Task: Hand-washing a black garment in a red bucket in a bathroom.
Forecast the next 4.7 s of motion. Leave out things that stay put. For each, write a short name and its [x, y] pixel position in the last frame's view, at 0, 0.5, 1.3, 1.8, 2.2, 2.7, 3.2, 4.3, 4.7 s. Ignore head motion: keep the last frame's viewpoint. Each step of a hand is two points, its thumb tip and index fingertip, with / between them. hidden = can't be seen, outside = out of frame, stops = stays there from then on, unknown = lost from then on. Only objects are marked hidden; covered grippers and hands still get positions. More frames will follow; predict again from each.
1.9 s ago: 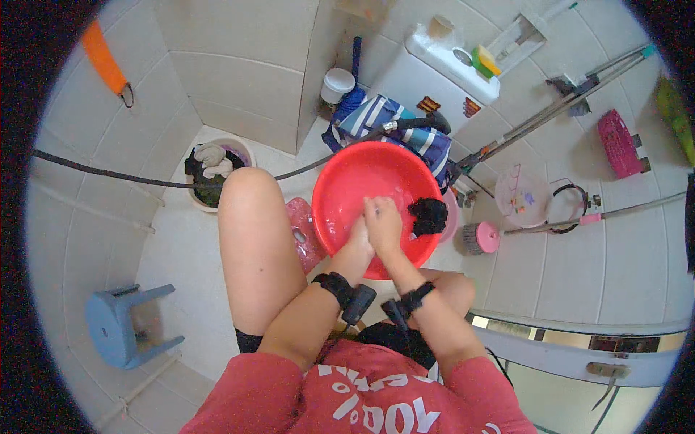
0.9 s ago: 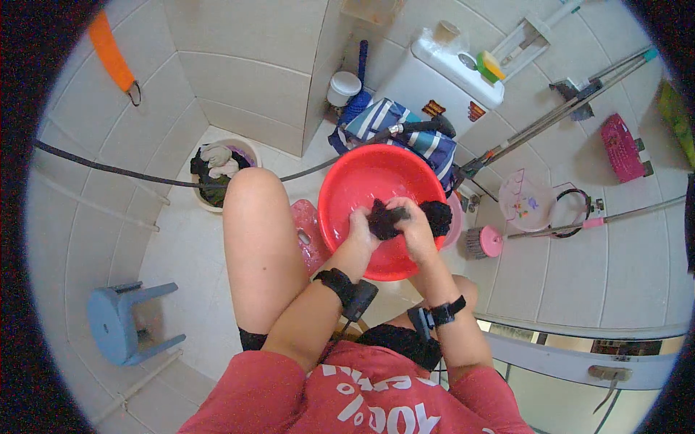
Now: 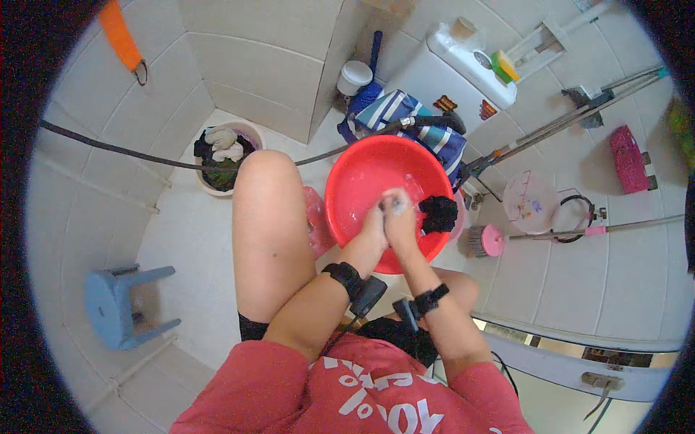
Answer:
black garment: [389, 204] [388, 212] [383, 211] [381, 207] [394, 212] [369, 199] [374, 202] [362, 202] [364, 199]
left hand: [375, 205]/[391, 206] [375, 190]/[391, 194] [386, 199]/[396, 206] [388, 201]/[399, 205] [386, 193]/[399, 197] [368, 197]/[386, 196] [365, 184]/[388, 194] [366, 195]/[373, 199] [352, 193]/[361, 200]
right hand: [387, 196]/[385, 200] [405, 197]/[397, 202] [386, 196]/[393, 205] [389, 193]/[393, 203] [415, 188]/[407, 199] [401, 197]/[389, 197] [386, 207]/[382, 211] [374, 220]/[376, 214] [379, 217]/[381, 203]

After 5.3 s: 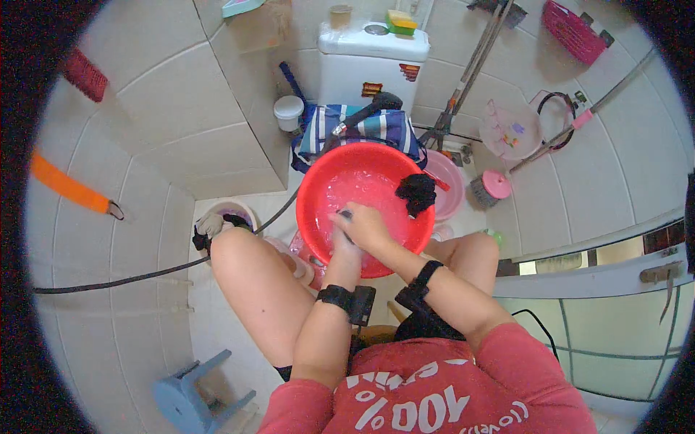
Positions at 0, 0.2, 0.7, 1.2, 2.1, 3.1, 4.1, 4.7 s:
black garment: [345, 219] [358, 227] [354, 228] [358, 229] [360, 226] [352, 230] [358, 223] [357, 215]
left hand: [340, 210]/[350, 209] [352, 204]/[363, 204] [336, 213]/[345, 211] [343, 218]/[358, 215] [352, 207]/[364, 204] [330, 211]/[345, 207] [339, 206]/[356, 201] [331, 209]/[348, 210]
right hand: [336, 216]/[345, 215] [356, 205]/[359, 203] [371, 229]/[370, 221] [366, 224]/[362, 214] [360, 200]/[365, 203] [361, 237]/[357, 216] [358, 199]/[369, 196] [370, 227]/[377, 205]

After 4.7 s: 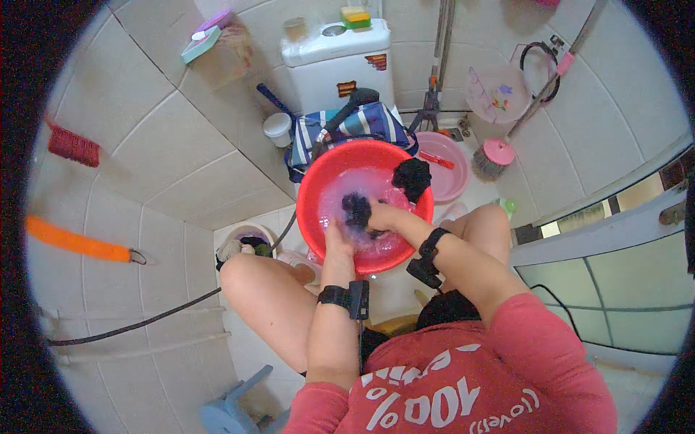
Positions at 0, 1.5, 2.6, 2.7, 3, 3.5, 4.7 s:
black garment: [358, 212] [344, 212] [347, 177] [344, 178] [356, 169] stops
left hand: [331, 212]/[349, 209] [324, 201]/[334, 202] [340, 177]/[356, 167] [340, 177]/[355, 166] [336, 170]/[348, 158] [333, 172]/[355, 162] [332, 167]/[349, 160]
right hand: [374, 220]/[376, 198] [368, 219]/[367, 211] [336, 179]/[335, 160] [336, 179]/[331, 165] [362, 155]/[363, 141] [336, 172]/[342, 175] [354, 175]/[339, 155]

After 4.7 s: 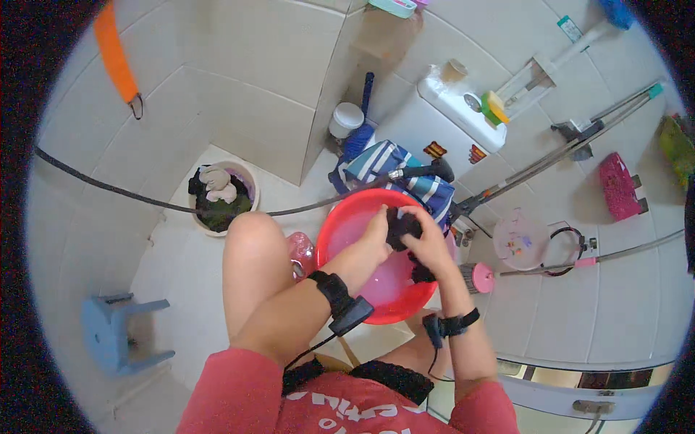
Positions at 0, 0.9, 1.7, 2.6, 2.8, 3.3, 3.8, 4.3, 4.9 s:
black garment: [402, 228] [420, 177] stops
black garment with grey lining: [421, 270] [421, 270] [432, 265] [385, 226] [385, 227] [390, 233] [405, 237] [377, 237] [386, 260]
left hand: [384, 207]/[401, 213] [398, 207]/[397, 206] [403, 238]/[403, 238] [373, 213]/[384, 222] [374, 215]/[389, 221] [373, 206]/[392, 217] [382, 201]/[403, 219] [371, 207]/[380, 215] [387, 218]/[403, 230]
right hand: [406, 236]/[408, 210] [427, 184]/[436, 155] [443, 257]/[453, 257] [381, 222]/[383, 226] [387, 221]/[388, 227] [400, 233]/[406, 224] [428, 226]/[414, 225] [388, 227]/[384, 234] [402, 213]/[398, 223]

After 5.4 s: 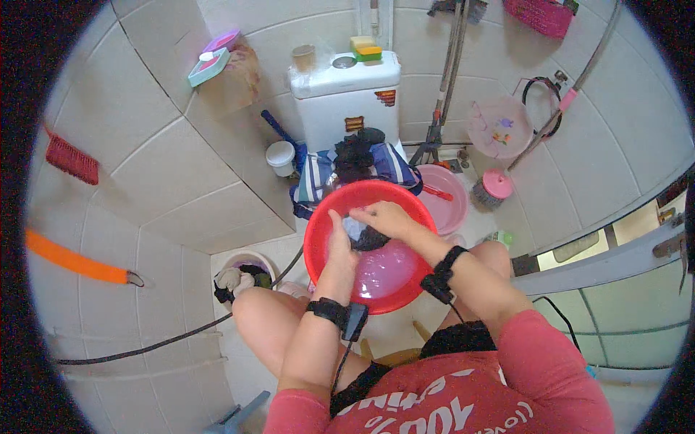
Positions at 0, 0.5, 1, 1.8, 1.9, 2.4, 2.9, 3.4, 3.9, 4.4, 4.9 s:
black garment with grey lining: [365, 233] [383, 216] [335, 239] [371, 248] [376, 250] [373, 239] [371, 230] [371, 243] [371, 256] [372, 222] [374, 252]
left hand: [331, 212]/[358, 212] [365, 211]/[377, 211] [322, 221]/[348, 215] [354, 214]/[372, 215] [357, 213]/[376, 214] [358, 216]/[372, 213] [332, 215]/[360, 210] [354, 216]/[368, 215] [353, 215]/[376, 217] [344, 210]/[355, 209] [358, 211]/[369, 211]
right hand: [359, 212]/[368, 215] [389, 181]/[382, 181] [329, 237]/[331, 232] [334, 228]/[344, 233] [349, 210]/[357, 217] [338, 224]/[348, 232] [367, 206]/[372, 208] [326, 233]/[338, 238] [337, 221]/[349, 224] [374, 187]/[374, 195] [345, 209]/[354, 216]

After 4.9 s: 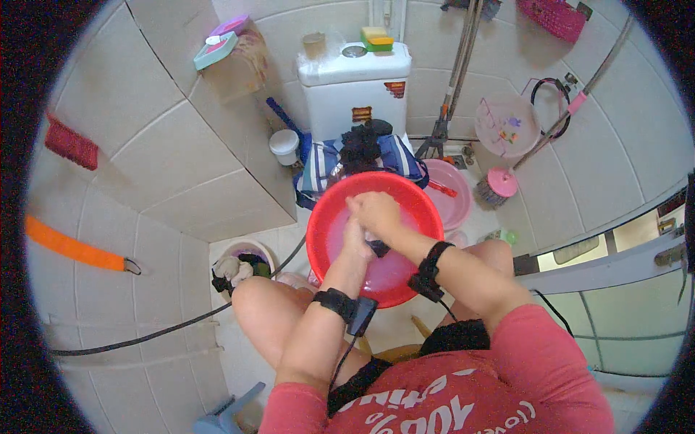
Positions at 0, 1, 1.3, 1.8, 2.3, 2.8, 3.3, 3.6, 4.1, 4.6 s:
black garment with grey lining: [377, 245] [377, 235] [368, 231] [360, 240] [375, 234] [367, 240] [377, 239] [366, 233] [381, 242] [371, 254]
left hand: [362, 202]/[373, 203] [348, 214]/[363, 216] [340, 228]/[355, 228] [343, 221]/[360, 221] [362, 208]/[373, 207] [349, 229]/[357, 227] [346, 223]/[371, 227] [348, 218]/[366, 215] [363, 218]/[380, 219] [343, 235]/[347, 239]
right hand: [350, 200]/[357, 207] [370, 206]/[383, 215] [378, 253]/[380, 226] [351, 235]/[348, 238] [356, 202]/[368, 205] [382, 247]/[367, 231] [378, 236]/[369, 225] [348, 231]/[349, 225] [366, 210]/[376, 221] [388, 248]/[388, 236]

